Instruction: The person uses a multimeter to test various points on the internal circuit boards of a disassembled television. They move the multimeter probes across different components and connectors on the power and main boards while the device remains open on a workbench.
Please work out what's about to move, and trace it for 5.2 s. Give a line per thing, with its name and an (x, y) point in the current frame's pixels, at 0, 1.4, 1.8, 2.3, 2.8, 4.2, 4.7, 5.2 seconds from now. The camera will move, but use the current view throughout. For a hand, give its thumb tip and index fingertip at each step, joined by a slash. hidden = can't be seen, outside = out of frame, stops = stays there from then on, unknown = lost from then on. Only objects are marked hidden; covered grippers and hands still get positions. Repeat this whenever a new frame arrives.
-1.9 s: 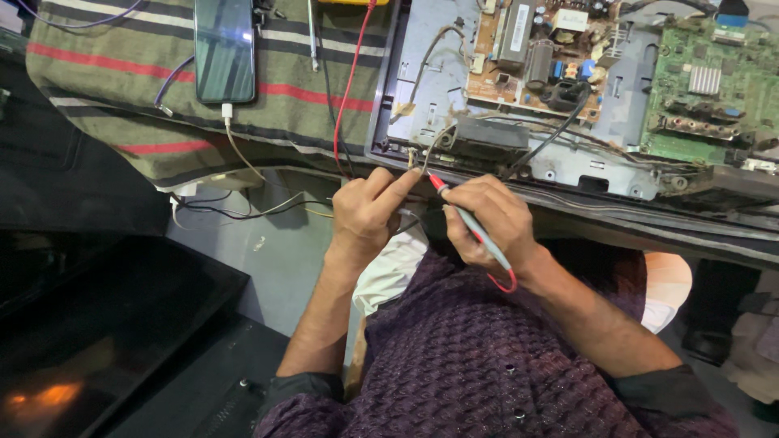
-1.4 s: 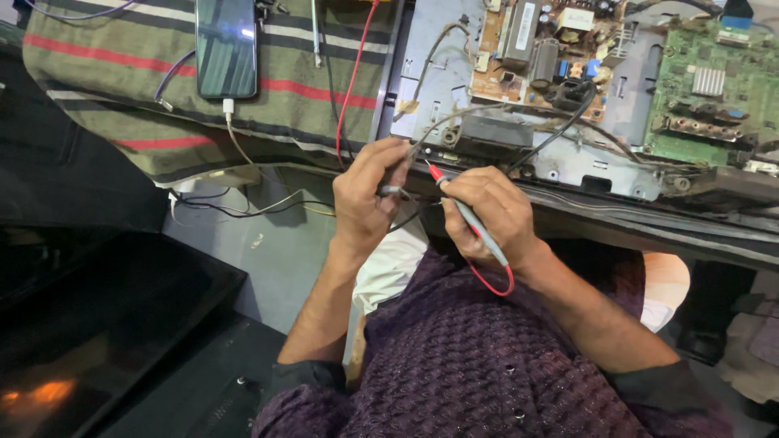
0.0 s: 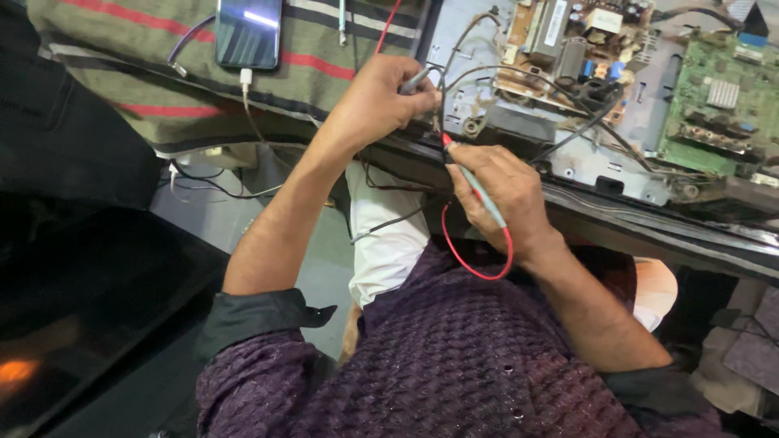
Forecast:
open flat-screen television: (645, 79) (633, 71) (644, 64) (657, 64) (672, 60) (669, 76) (670, 76) (675, 73)
red-tipped multimeter probe: (475, 183) outside outside outside outside outside outside outside
grey multimeter probe with black lead: (411, 83) (381, 134) (397, 142) (412, 145) (423, 144) (443, 147) stops
left hand: (438, 97)/(429, 98) (406, 110)/(405, 104) (405, 108)/(397, 101) (420, 112)/(408, 109) (430, 113)/(420, 107) (448, 115)/(445, 106) stops
right hand: (452, 170)/(453, 150) outside outside outside outside outside outside outside

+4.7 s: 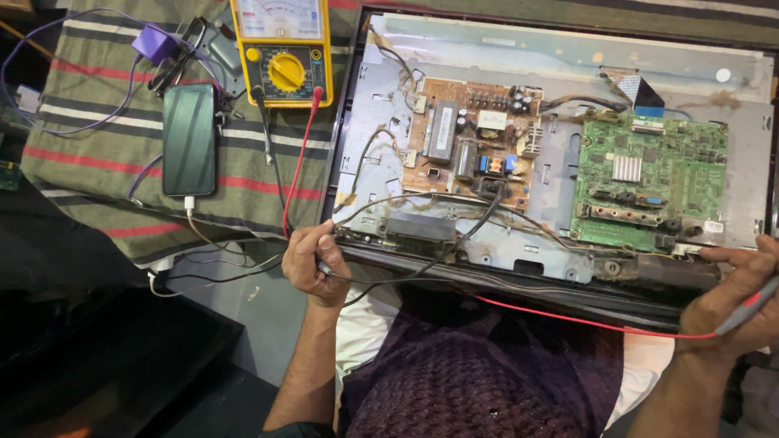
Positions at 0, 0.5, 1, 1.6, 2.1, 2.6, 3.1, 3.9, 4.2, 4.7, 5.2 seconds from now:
open flat-screen television: (554, 161) (553, 161) (553, 163) (536, 166) (548, 171) stops
red-tipped multimeter probe: (747, 307) (752, 304) (761, 301) (764, 295) outside outside outside outside (563, 345) (683, 330) (735, 267)
grey multimeter probe with black lead: (324, 263) (323, 264) (321, 266) (304, 275) (312, 326) (481, 325) (518, 328) (469, 349) (487, 348) (594, 292) hidden
left hand: (326, 235)/(325, 224) (325, 235)/(323, 225) (325, 237)/(324, 227) (302, 245)/(308, 235) (280, 388)/(307, 307) (505, 371)/(504, 323) (515, 319)/(528, 309) (498, 342)/(494, 322) (475, 346)/(475, 317) (458, 229)/(457, 203) (402, 113)/(393, 119)
right hand: (762, 272)/(745, 253) (765, 268)/(750, 249) (768, 271)/(761, 253) (754, 265)/(756, 254) outside outside outside/(769, 259) outside/(766, 231) (543, 350)/(542, 304) (625, 310)/(625, 288) (771, 242)/(771, 233)

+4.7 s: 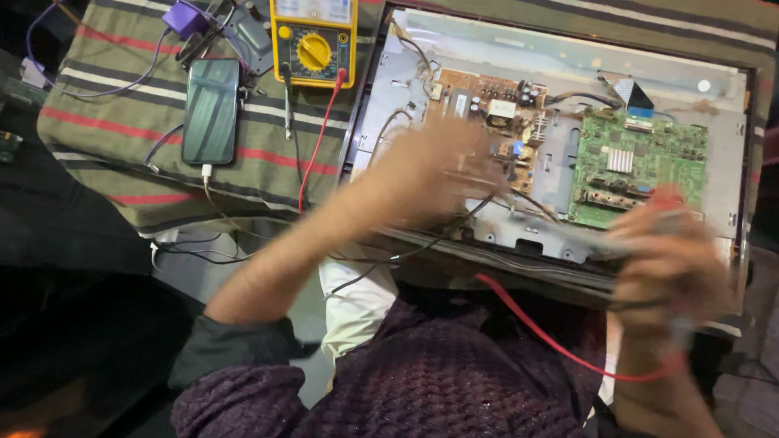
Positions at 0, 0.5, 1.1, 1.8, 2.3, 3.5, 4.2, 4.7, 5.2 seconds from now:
red-tipped multimeter probe: (673, 268) (714, 229) (749, 197) (743, 194) (745, 199) (746, 197) (749, 201) stops
grey multimeter probe with black lead: (596, 241) hidden hidden (732, 200) (735, 201) (735, 201) (738, 205) stops
left hand: (480, 183)/(478, 162) (424, 92)/(414, 98) (428, 93)/(421, 95) (423, 85)/(417, 95) (431, 81)/(420, 92) (433, 81)/(417, 94) (432, 79)/(419, 84) (430, 90)/(422, 97) (433, 85)/(422, 94)
right hand: (624, 254)/(624, 237) (743, 222)/(743, 216) (735, 181)/(732, 181) (725, 190)/(726, 182) (729, 195)/(727, 185) (731, 196)/(731, 183) (734, 195)/(736, 184) stops

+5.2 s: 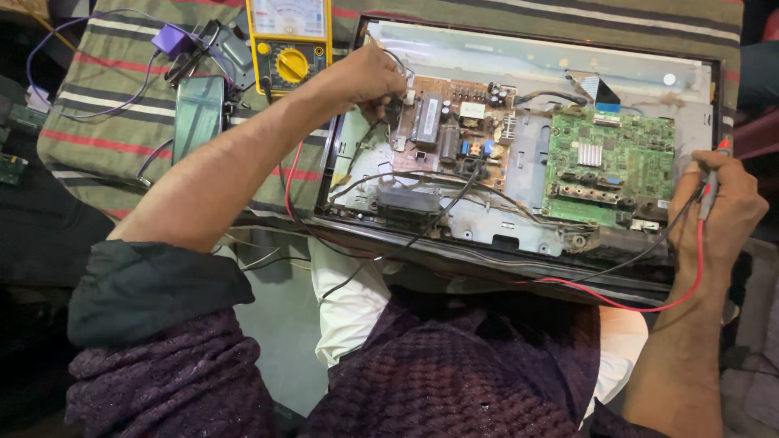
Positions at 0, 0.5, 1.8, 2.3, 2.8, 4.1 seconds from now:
red-tipped multimeter probe: (712, 183) (712, 183) (712, 183) (716, 185) hidden (710, 198)
right hand: (699, 182)/(701, 170) (698, 181)/(698, 170) (700, 182)/(701, 170) (705, 184)/(704, 171) (675, 174)/(672, 165) (694, 177)/(690, 172)

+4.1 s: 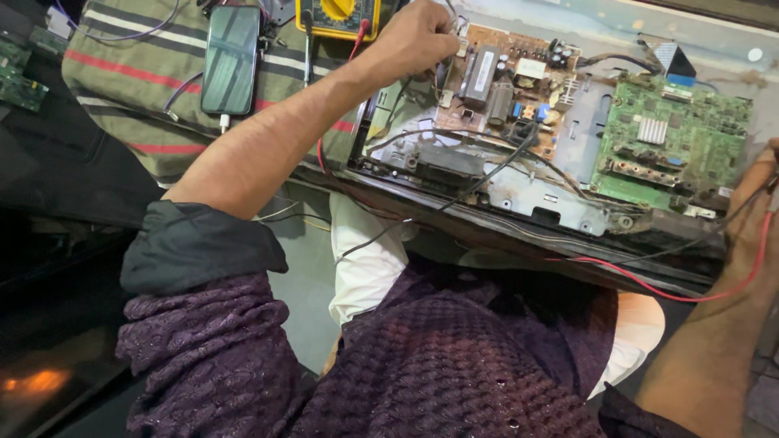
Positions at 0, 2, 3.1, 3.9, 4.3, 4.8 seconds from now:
open flat-screen television: (578, 112) (578, 112) (578, 112) (562, 123) (562, 125) (556, 134)
red-tipped multimeter probe: (774, 195) hidden hidden (735, 281) (731, 302) (734, 319)
grey multimeter probe with black lead: hidden hidden hidden (755, 265) (769, 297) (767, 306)
left hand: (451, 43)/(439, 51) (406, 83)/(407, 79) (335, 119)/(334, 106) (359, 193)/(355, 157) (359, 197)/(354, 168) (356, 219)/(353, 194)
right hand: (760, 170)/(756, 164) (686, 180)/(690, 182) (730, 181)/(731, 175) (718, 263)/(728, 256) (714, 286)/(734, 276) (717, 301)/(730, 293)

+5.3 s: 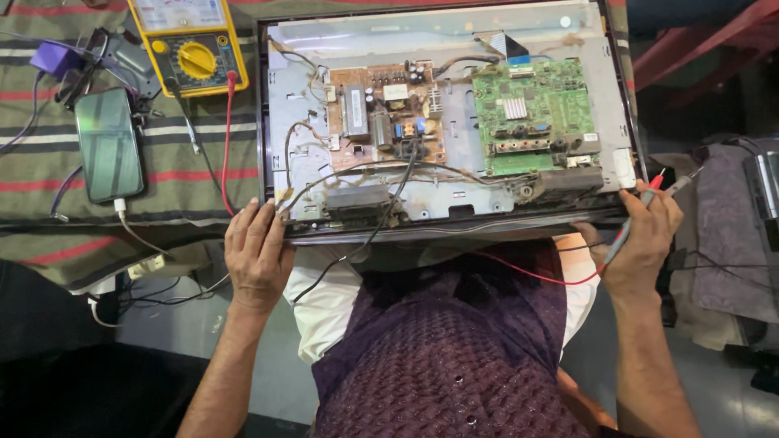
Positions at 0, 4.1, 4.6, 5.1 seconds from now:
open flat-screen television: (448, 119) hidden (412, 52) (438, 114)
red-tipped multimeter probe: (631, 221) hidden hidden (633, 206)
right hand: (573, 221)/(624, 195) (664, 158)/(682, 143) (636, 166)/(657, 151) (597, 207)/(622, 197)

